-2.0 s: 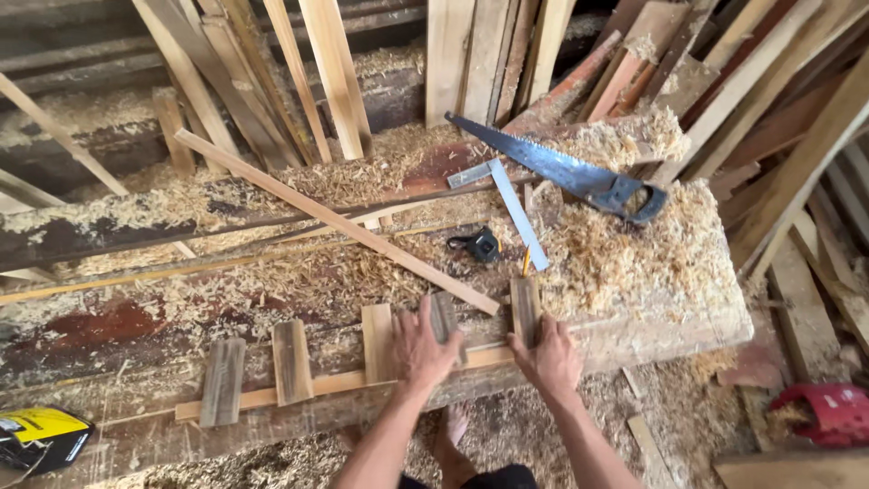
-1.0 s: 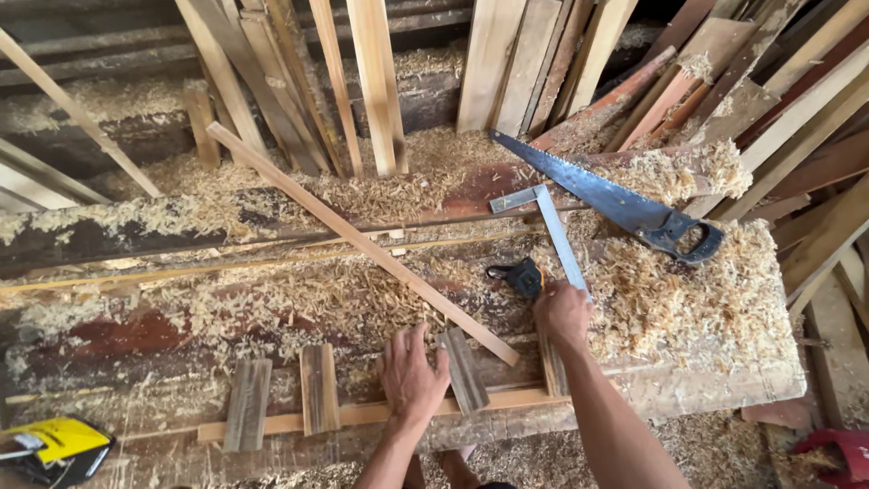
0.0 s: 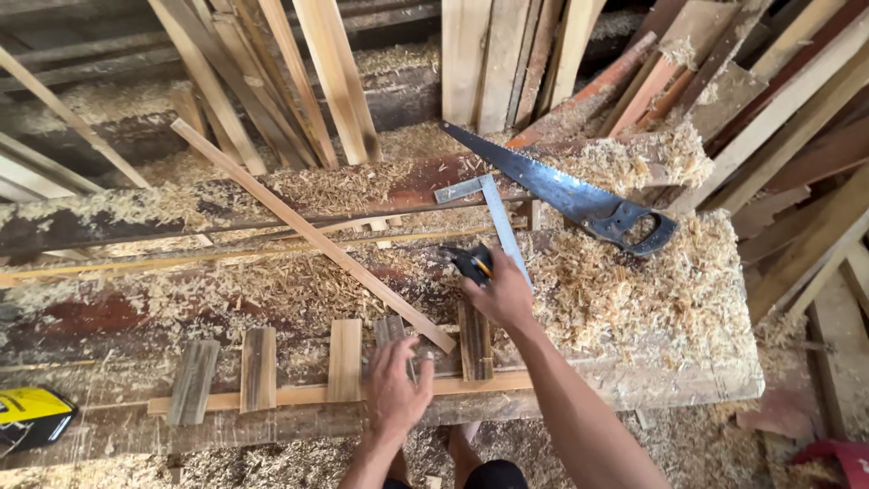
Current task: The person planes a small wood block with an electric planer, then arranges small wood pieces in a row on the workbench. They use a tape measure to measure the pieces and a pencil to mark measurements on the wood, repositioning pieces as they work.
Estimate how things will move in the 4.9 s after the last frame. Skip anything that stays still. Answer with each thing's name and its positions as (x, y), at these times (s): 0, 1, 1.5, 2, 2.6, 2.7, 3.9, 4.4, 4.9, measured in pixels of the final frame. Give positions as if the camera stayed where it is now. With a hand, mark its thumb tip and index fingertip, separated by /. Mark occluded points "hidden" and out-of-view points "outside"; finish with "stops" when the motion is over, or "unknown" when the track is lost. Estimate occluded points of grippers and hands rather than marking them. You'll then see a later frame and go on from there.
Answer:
tan wood block with dark streak: (258, 368) (258, 368) (258, 368) (258, 368) (258, 368) (258, 368) (258, 368) (291, 345) (302, 347)
pale wood block: (345, 360) (345, 360) (345, 360) (345, 360) (347, 338) (346, 337) (351, 343) (359, 341) (347, 351)
gray striped wood block: (392, 336) (400, 349) (408, 342) (407, 340) (407, 352) (407, 352) (417, 336) (417, 349) (417, 349)
long thin wood strip: (314, 235) (301, 223) (298, 205) stops
black and yellow tape measure: (477, 262) (540, 329) (540, 329) (540, 329) (558, 322) (555, 330) (565, 327) stops
yellow pencil: (482, 268) (433, 315) (520, 308) (491, 358) (554, 332) (543, 334) (437, 353) (394, 353) (387, 353)
left hand: (431, 356)/(417, 333) (427, 372)/(382, 335) (439, 370)/(393, 325) (429, 365)/(391, 316) (395, 353)/(349, 324) (405, 353)/(353, 322) (393, 351)/(351, 319) (325, 352)/(274, 322) (312, 352)/(265, 331)
right hand: (465, 284)/(482, 252) (431, 316)/(439, 296) (507, 297)/(507, 297) (474, 366)/(497, 362) (548, 329)/(567, 306) (535, 324)/(554, 308) (414, 354)/(436, 329) (369, 361)/(398, 355) (353, 359)/(391, 332)

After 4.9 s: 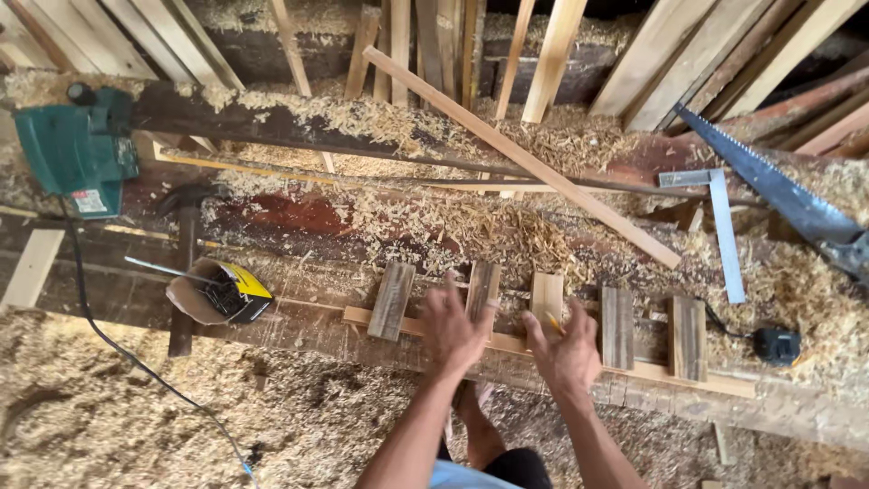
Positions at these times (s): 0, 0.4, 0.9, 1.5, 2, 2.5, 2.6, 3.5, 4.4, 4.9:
gray weathered wood block: (391, 300) (397, 292) (410, 285) (411, 274) (403, 280) (403, 280) (403, 280) (403, 280) (403, 280) (419, 275)
dark brown striped wood block: (687, 338) (687, 338) (687, 338) (687, 338) (687, 338) (675, 322) (679, 324) (695, 338) stops
yellow pencil: (555, 323) (480, 308) (488, 300) (487, 302) (693, 359) (659, 342) (664, 344) (570, 337) (529, 308) (507, 296)
left hand: (493, 302)/(446, 271) (417, 306)/(381, 263) (440, 306)/(395, 261) (436, 293)/(394, 245) (543, 310)/(533, 295) (608, 335)/(576, 280) (613, 336)/(589, 281) (511, 305)/(482, 273) (467, 288)/(427, 251) (441, 295)/(401, 259)
right hand: (526, 320)/(563, 303) (463, 310)/(493, 302) (464, 304)/(489, 303) (463, 302)/(498, 290) (691, 340)/(694, 325) (648, 345)/(676, 332) (651, 348)/(676, 336) (556, 341)/(569, 314) (504, 305)/(530, 280) (477, 307)/(517, 276)

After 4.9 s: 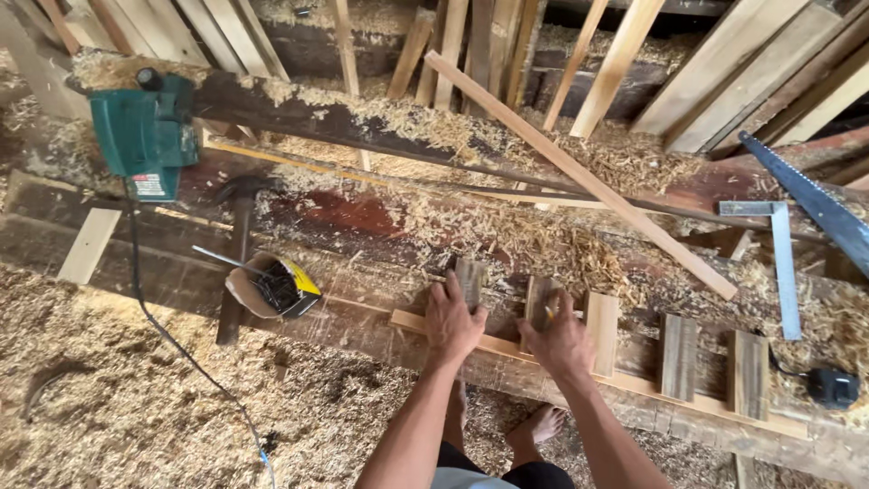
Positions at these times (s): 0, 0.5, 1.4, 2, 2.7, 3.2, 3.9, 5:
black and yellow tape measure: (832, 387) (832, 387) (845, 413) (813, 449) (799, 465) (667, 416) (842, 475) (832, 449)
yellow pencil: (550, 312) hidden hidden (819, 460) (832, 459) (796, 437) hidden hidden
left hand: (484, 306)/(446, 267) (511, 292)/(494, 270) outside/(826, 363) (798, 421)/(789, 428) (821, 467)/(766, 446) (671, 419)/(652, 407) (811, 426)/(828, 439) (739, 422)/(752, 435)
right hand: (519, 321)/(561, 293) (631, 323)/(635, 315) (850, 397)/(829, 395) (797, 442)/(784, 414) (795, 463)/(777, 447) (761, 426)/(755, 431) (812, 459)/(803, 445) (800, 425)/(803, 441)

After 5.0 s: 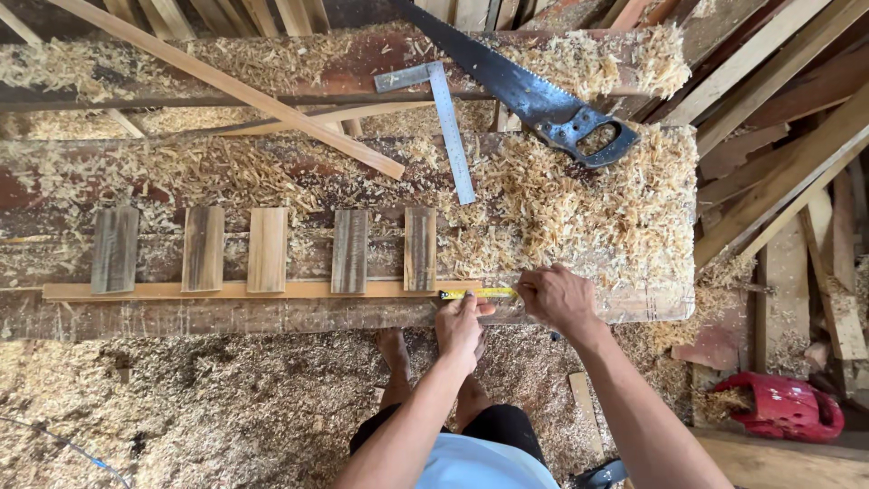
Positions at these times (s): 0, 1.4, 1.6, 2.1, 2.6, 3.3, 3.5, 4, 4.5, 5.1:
black and yellow tape measure: (532, 293) (492, 293) (487, 298) (482, 303) (488, 291) (310, 334) (209, 362) (60, 312) (78, 301) (75, 310)
yellow pencil: hidden (480, 230) (494, 255) (465, 269) hidden hidden hidden hidden hidden hidden
left hand: (469, 293)/(484, 301) (474, 295)/(487, 304) (475, 295)/(487, 301) (477, 292)/(488, 295) (472, 295)/(487, 307) (307, 297)/(315, 283) (224, 326)/(230, 324) (82, 294)/(83, 289) (95, 280)/(98, 287) (92, 286)/(93, 294)
right hand: (519, 279)/(529, 294) (477, 256)/(471, 233) (469, 252)/(462, 259) (453, 281)/(449, 283) (475, 268)/(478, 276) (334, 273)/(334, 253) (224, 310)/(223, 303) (132, 277)/(146, 271) (167, 276)/(181, 270) (168, 268)/(169, 273)

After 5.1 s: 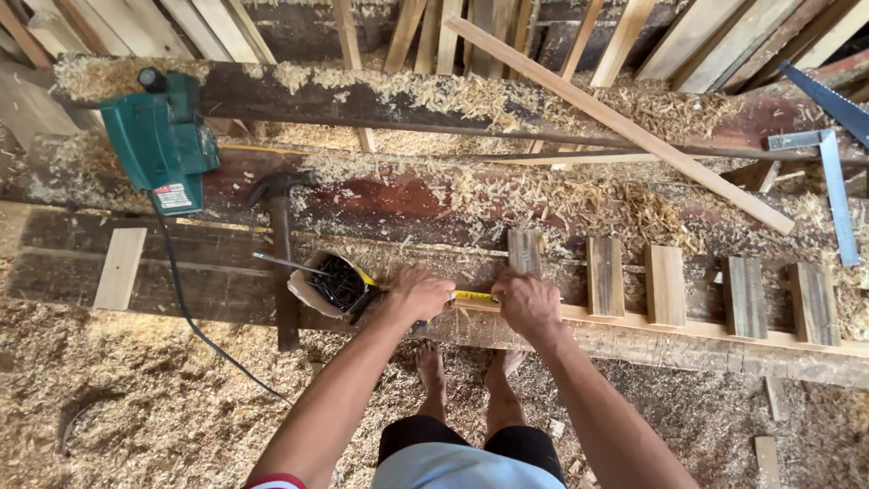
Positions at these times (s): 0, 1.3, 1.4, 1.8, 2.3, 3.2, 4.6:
yellow pencil: hidden (539, 318) (536, 321) (527, 330) (535, 307) hidden hidden
left hand: (435, 292)/(436, 300) (447, 295)/(443, 307) (447, 295)/(443, 308) (447, 296)/(441, 306) (454, 293)/(447, 307) (442, 290)/(442, 286) (436, 282)/(425, 274)
right hand: (507, 285)/(498, 289) (522, 302)/(513, 303) (521, 308)/(517, 306) (511, 317)/(509, 318) (534, 305)/(527, 304) (520, 285)/(526, 273) (597, 274)/(628, 271)

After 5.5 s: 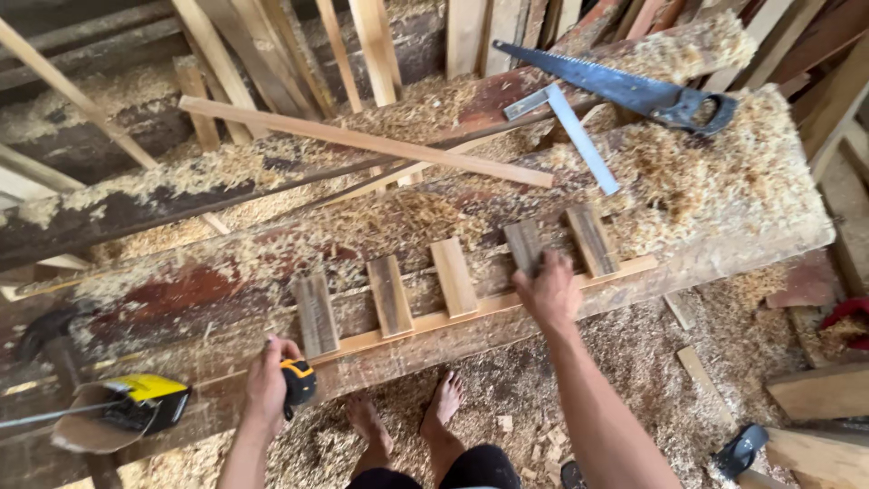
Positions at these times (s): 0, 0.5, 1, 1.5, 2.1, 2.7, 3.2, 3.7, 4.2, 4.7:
black and yellow tape measure: (297, 382) (393, 367) (450, 329) (449, 330) (451, 330) (401, 346) (399, 348) (399, 347) (393, 351) (414, 340)
left hand: (269, 335)/(298, 356) (395, 311)/(398, 327) (455, 295)/(427, 270) (453, 294)/(423, 272) (455, 294)/(426, 271) (409, 297)/(388, 282) (396, 314)/(375, 297) (396, 310)/(373, 295) (393, 312)/(372, 295) (410, 303)/(395, 295)
right hand: (521, 275)/(547, 260) (513, 274)/(537, 256) (546, 276)/(548, 264) (539, 276)/(537, 265) (539, 277)/(539, 268) (484, 284)/(493, 270) (482, 289)/(489, 280) (482, 288)/(488, 278) (477, 289)/(482, 279) (516, 275)/(537, 255)

